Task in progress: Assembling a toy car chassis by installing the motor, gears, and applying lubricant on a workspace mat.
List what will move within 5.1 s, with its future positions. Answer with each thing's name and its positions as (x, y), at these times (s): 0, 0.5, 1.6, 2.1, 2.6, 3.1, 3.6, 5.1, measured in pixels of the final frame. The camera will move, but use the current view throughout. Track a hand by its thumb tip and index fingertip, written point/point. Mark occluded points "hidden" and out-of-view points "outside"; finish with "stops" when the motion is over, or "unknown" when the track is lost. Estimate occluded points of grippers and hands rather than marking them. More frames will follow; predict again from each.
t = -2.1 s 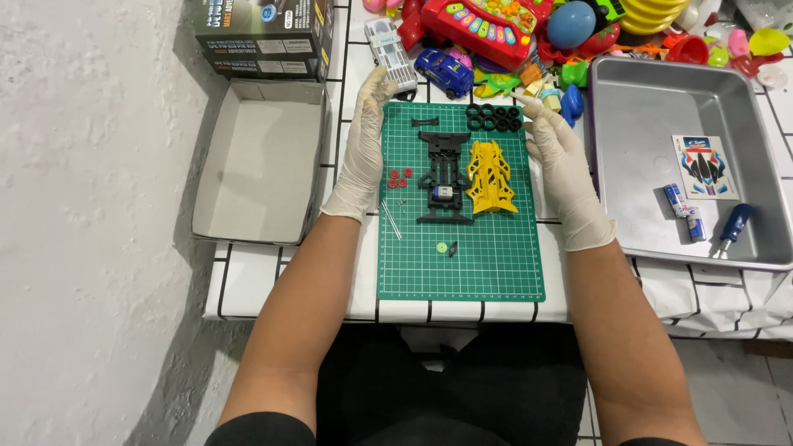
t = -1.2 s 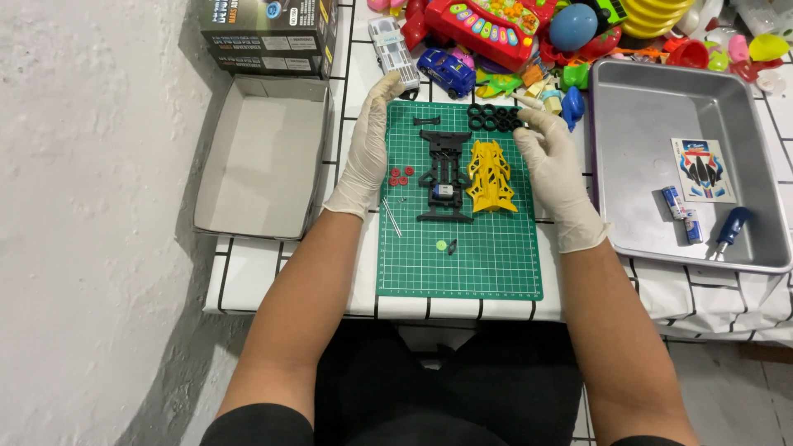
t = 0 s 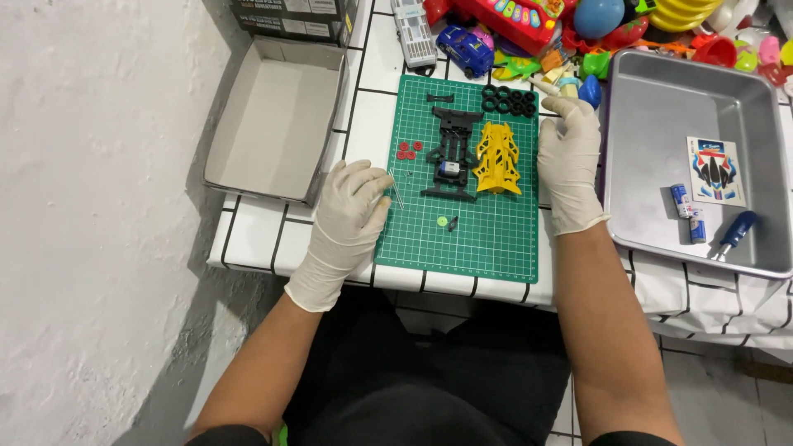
black rubber tire: (489, 105) (489, 105) hidden (463, 85) (483, 97) (487, 101) stops
black wheel rim: (528, 110) (528, 110) (544, 105) (514, 98) (490, 109) stops
left hand: (389, 197)/(392, 182) (485, 89)/(485, 99) (500, 98)/(499, 75) (472, 94)/(470, 68) (475, 104)/(479, 83) (483, 108)/(486, 93) (484, 111)/(486, 96) (491, 120)/(490, 95)
right hand: (546, 118)/(545, 100) (536, 113)/(532, 103) (543, 114)/(544, 80) (513, 106)/(519, 82) (487, 121)/(499, 96) (487, 119)/(495, 99) (486, 118)/(502, 90) (490, 120)/(504, 90)

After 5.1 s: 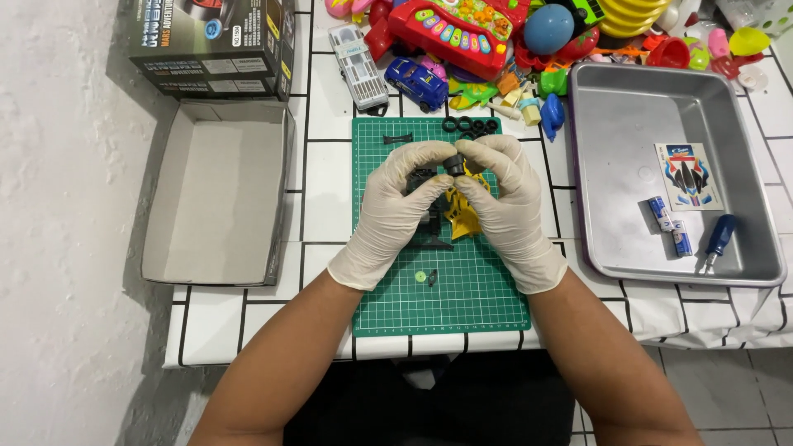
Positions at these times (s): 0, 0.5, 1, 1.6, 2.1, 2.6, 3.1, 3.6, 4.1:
black rubber tire: (452, 164) (455, 166) (455, 166) (454, 170) (449, 164) (451, 167) (508, 136) (499, 141) (496, 141)
black wheel rim: (456, 168) (457, 170) (455, 167) (454, 170) (449, 164) (452, 167) (508, 136) (499, 141) (496, 141)
left hand: (455, 177)/(449, 150) (451, 174)/(450, 153) (453, 171)/(454, 151) (454, 174)/(455, 156) (446, 166)/(447, 150) (449, 167)/(447, 152) (421, 154)/(428, 144) (426, 156)/(433, 152) (443, 160)/(450, 155)
right hand: (454, 172)/(464, 140) (453, 178)/(465, 152) (451, 177)/(460, 162) (449, 178)/(458, 165) (446, 173)/(451, 154) (446, 175)/(455, 148) (504, 147)/(511, 126) (496, 148)/(499, 133) (503, 150)/(497, 131)

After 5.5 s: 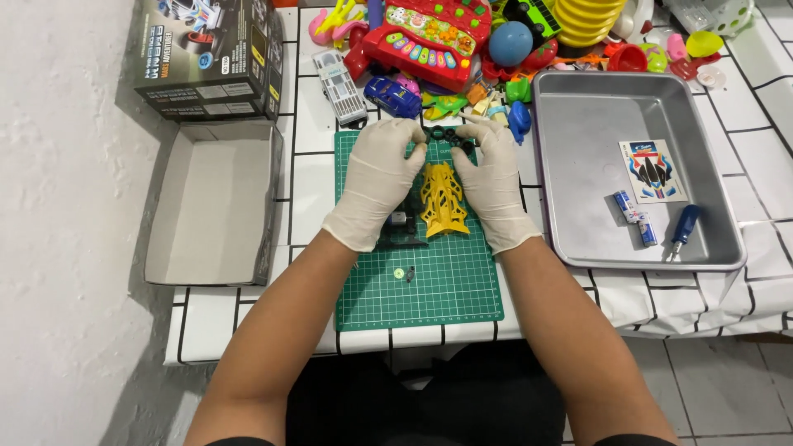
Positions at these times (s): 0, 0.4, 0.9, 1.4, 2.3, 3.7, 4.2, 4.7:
black rubber tire: (421, 139) (393, 148) (406, 151) (413, 155) (411, 156) (417, 162) (408, 157) (471, 134)
black wheel rim: (466, 145) (435, 149) (419, 158) (416, 159) (413, 159) (415, 161) (407, 157) (468, 134)
left hand: (423, 146)/(423, 144) (399, 154)/(394, 130) (399, 155)/(400, 136) (409, 159)/(409, 142) (417, 162)/(411, 142) (413, 163)/(413, 149) (405, 156)/(402, 144) (389, 151)/(392, 134)
right hand: (453, 146)/(456, 127) (433, 154)/(433, 130) (419, 165)/(422, 143) (417, 165)/(419, 145) (415, 165)/(420, 141) (415, 168)/(420, 156) (411, 171)/(422, 132) (469, 144)/(472, 121)

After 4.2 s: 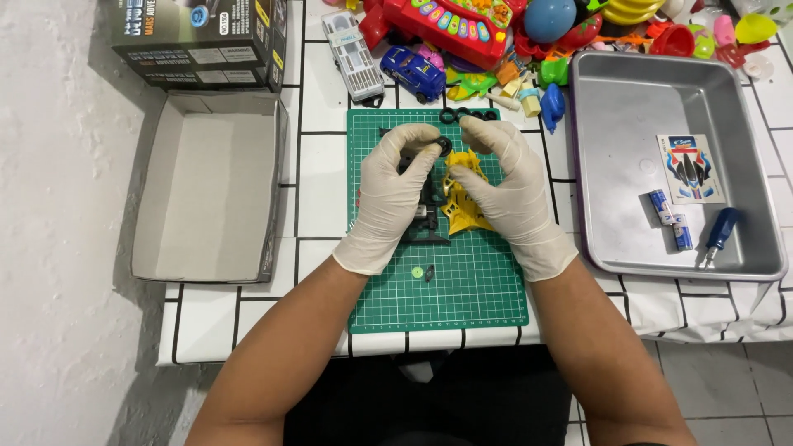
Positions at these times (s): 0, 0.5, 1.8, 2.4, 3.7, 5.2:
black rubber tire: (442, 146) (509, 121) hidden hidden hidden hidden
black wheel rim: (442, 146) (509, 121) hidden hidden hidden hidden
black rubber tire: (447, 115) (447, 115) (447, 115) (449, 112) (450, 139) (460, 143)
black wheel rim: (491, 115) (491, 115) (491, 115) (496, 122) (461, 144) (462, 148)
left hand: (439, 145)/(436, 131) (425, 140)/(429, 120) (452, 126)/(450, 105) (447, 122)/(449, 106) (444, 145)/(451, 122) (455, 151)/(456, 125)
right hand: (445, 163)/(463, 118) (505, 132)/(513, 106) (498, 134)/(486, 115) (498, 130)/(487, 113) (451, 153)/(465, 129) (457, 156)/(468, 126)

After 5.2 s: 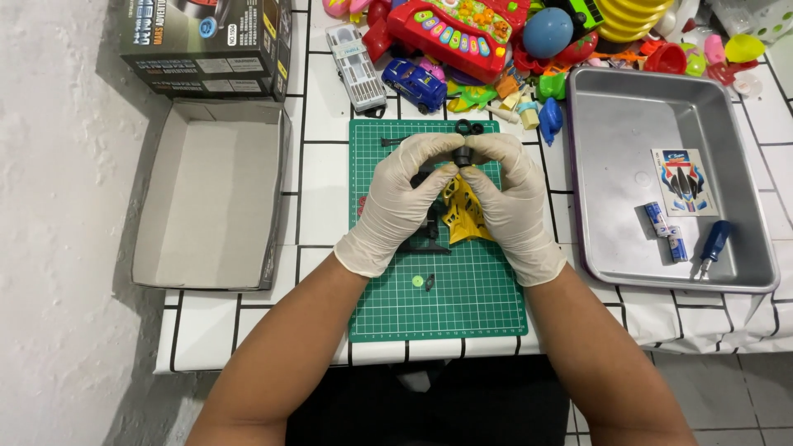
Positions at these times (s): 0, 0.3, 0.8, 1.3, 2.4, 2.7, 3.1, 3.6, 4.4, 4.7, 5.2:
black rubber tire: (462, 155) (463, 157) (464, 160) (463, 161) (501, 125) (496, 126) (493, 130) hidden hidden hidden hidden
black wheel rim: (463, 160) (463, 161) (464, 160) (463, 161) (501, 125) (496, 126) (493, 130) hidden hidden hidden hidden
black rubber tire: (462, 126) (462, 126) (462, 126) (462, 126) (462, 126) (462, 126) (462, 126) (462, 126) (454, 125) (450, 124) (438, 141)
left hand: (457, 162)/(458, 138) (457, 163)/(462, 141) (457, 163)/(462, 144) (457, 163)/(462, 145) (437, 146)/(447, 133) (429, 144)/(440, 136) (428, 145)/(443, 139) (420, 146)/(441, 154) (461, 118)/(464, 123) (455, 130)/(462, 111) (431, 144)/(442, 122)
right hand: (458, 167)/(469, 139) (457, 168)/(470, 144) (458, 169)/(472, 149) (460, 169)/(472, 154) (496, 134)/(512, 109) (495, 132)/(501, 113) (495, 135)/(496, 118) (482, 140)/(471, 122) (482, 144)/(473, 136) (493, 135)/(488, 127) (479, 140)/(495, 104)

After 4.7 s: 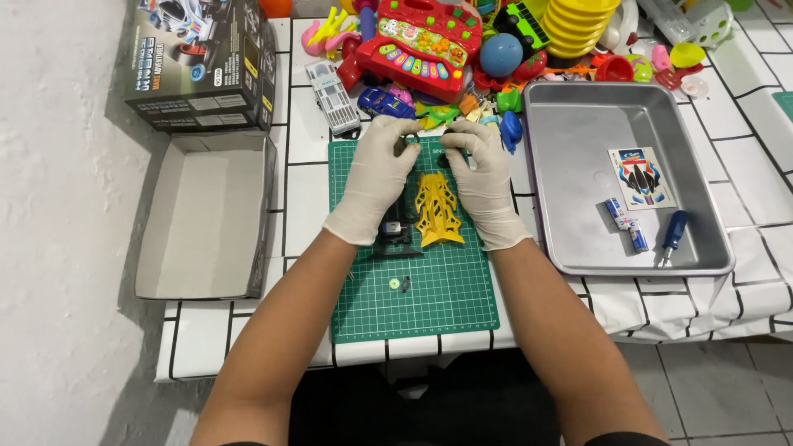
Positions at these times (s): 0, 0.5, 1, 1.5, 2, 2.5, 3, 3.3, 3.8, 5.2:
black rubber tire: (410, 139) (396, 153) (405, 156) (409, 159) stops
black wheel rim: hidden (435, 147) (418, 163) stops
left hand: (417, 144)/(421, 127) (391, 156)/(399, 137) (402, 162)/(401, 139) (407, 166)/(406, 147) (420, 170)/(414, 148) (412, 168)/(410, 148) (411, 171)/(408, 148) (412, 171)/(411, 149) (408, 166)/(406, 146) (410, 168)/(410, 152)
right hand: (450, 145)/(443, 139) (434, 150)/(444, 118) (415, 171)/(424, 146) (412, 172)/(419, 153) (409, 173)/(420, 146) (415, 172)/(425, 146) (414, 176)/(425, 152) (417, 178)/(426, 155) (415, 176)/(422, 153) (416, 173)/(418, 158)

